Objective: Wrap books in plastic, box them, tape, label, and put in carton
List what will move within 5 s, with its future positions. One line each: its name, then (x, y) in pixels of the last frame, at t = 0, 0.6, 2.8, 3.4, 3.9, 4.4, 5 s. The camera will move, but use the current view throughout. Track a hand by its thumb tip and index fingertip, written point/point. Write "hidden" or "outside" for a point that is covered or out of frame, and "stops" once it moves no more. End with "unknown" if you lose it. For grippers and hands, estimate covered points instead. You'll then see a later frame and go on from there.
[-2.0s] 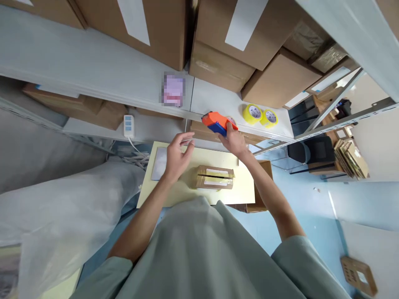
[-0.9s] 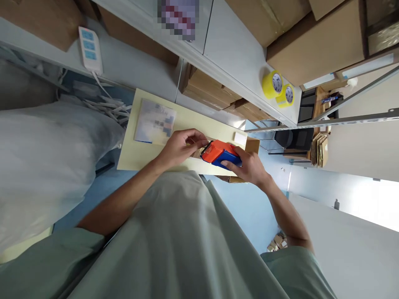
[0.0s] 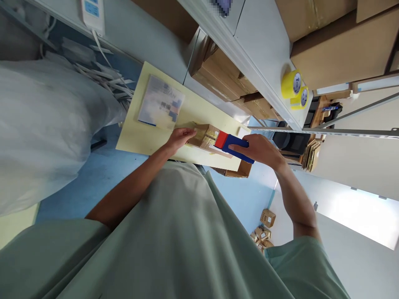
orange and blue tape dispenser: (232, 145) (227, 141) (229, 150) (246, 153) (235, 149) (236, 148) (269, 105)
small cardboard box: (207, 138) (208, 139) (214, 143) stops
left hand: (201, 132)/(195, 135) (201, 134)/(199, 134) (208, 142)/(204, 140) (205, 140)/(199, 138) (205, 139)/(201, 137) (206, 138)/(202, 137) (258, 113)/(260, 108)
right hand: (227, 145)/(245, 152) (222, 140)/(238, 147) (230, 150)/(231, 150) (245, 153)/(249, 154) (236, 151)/(237, 154) (235, 152)/(236, 153) (269, 117)/(271, 110)

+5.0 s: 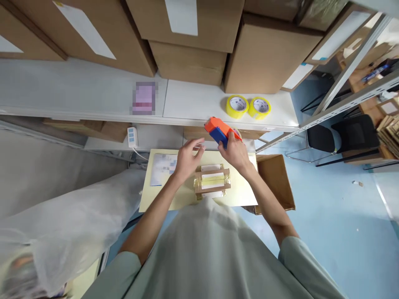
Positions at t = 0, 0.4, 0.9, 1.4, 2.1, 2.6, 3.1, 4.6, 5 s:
orange and blue tape dispenser: (219, 132) (195, 104) (200, 104) stops
small cardboard box: (212, 181) (212, 181) (212, 181) (212, 180) (210, 166) (207, 173) (207, 166) (211, 172) (211, 172)
left hand: (203, 146)/(206, 140) (197, 136)/(201, 128) (194, 177)/(192, 173) (204, 182)/(198, 187) (195, 184)/(192, 176) (188, 180)/(189, 175) (184, 167)/(188, 170) (176, 176)/(176, 179) (160, 177)/(153, 174)
right hand: (222, 142)/(227, 134) (200, 112)/(202, 104) (222, 157)/(226, 147) (223, 177)/(228, 174) (231, 176)/(227, 175) (223, 176)/(224, 175) (230, 168)/(225, 170) (231, 172)/(234, 173) (208, 169)/(211, 167)

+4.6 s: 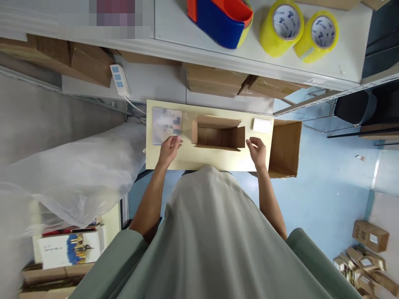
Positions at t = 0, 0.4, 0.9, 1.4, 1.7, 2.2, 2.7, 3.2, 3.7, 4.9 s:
small cardboard box: (218, 133) (218, 133) (218, 133) (218, 133) (218, 133) (218, 133) (209, 139) (214, 140) (213, 138) (216, 136)
plastic-wrapped book: (167, 125) (167, 127) (168, 127) (164, 126) (166, 125) (211, 134) (231, 119) (218, 133) (217, 131) (208, 131)
left hand: (180, 137)/(180, 139) (160, 135)/(153, 130) (163, 134)/(156, 130) (156, 130)/(152, 130) (151, 134)/(147, 128) (200, 138)/(191, 136) (208, 141)/(208, 133) (205, 149)/(205, 144) stops
right hand: (246, 139)/(247, 139) (222, 133)/(224, 131) (213, 136)/(216, 139) (215, 136)/(216, 139) (221, 134)/(215, 133) (233, 140)/(220, 139) (250, 131)/(241, 127) (237, 131)/(229, 131) (235, 132)/(227, 132) (223, 136)/(219, 137)

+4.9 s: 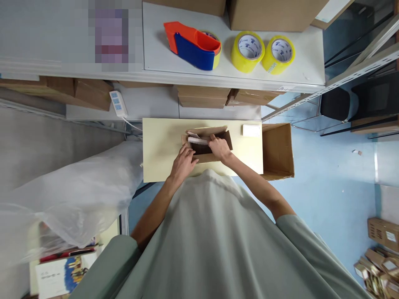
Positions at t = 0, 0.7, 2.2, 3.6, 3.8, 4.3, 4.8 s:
plastic-wrapped book: (199, 140) (201, 143) (209, 139) hidden hidden hidden hidden
left hand: (197, 159)/(198, 153) (197, 160)/(198, 154) (198, 150)/(195, 140) (195, 150)/(197, 143) (192, 147)/(196, 143) stops
right hand: (213, 143)/(210, 144) (214, 141)/(211, 142) (223, 148)/(221, 145) (226, 143)/(227, 144) stops

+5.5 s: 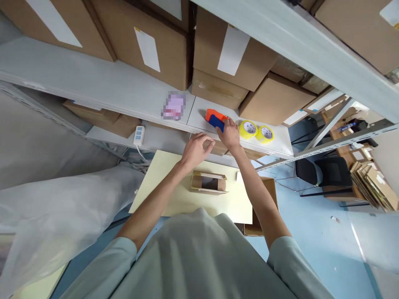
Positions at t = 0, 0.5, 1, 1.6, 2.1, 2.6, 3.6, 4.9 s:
orange and blue tape dispenser: (218, 120) (218, 123) (202, 163) (198, 175) (203, 176) (199, 176) (195, 179) (215, 184)
left hand: (212, 142)/(213, 144) (192, 151)/(196, 152) (178, 154)/(180, 147) (179, 169)/(180, 173) (182, 177)/(182, 182) (195, 179)/(192, 183) unknown
right hand: (216, 125)/(221, 121) (212, 127)/(220, 125) (198, 172)/(209, 162) (194, 183)/(205, 173) (196, 178)/(211, 175) (192, 175)/(206, 175) (189, 179)/(202, 176) (213, 184)/(219, 181)

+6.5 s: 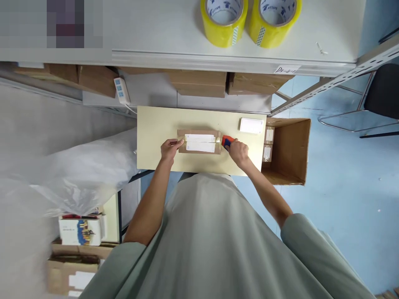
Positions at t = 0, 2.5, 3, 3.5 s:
orange and blue tape dispenser: hidden (210, 152) (218, 168) (217, 176)
left hand: (185, 139)/(177, 140) (172, 158)/(170, 155) (198, 176)/(199, 170) (198, 188)/(201, 184)

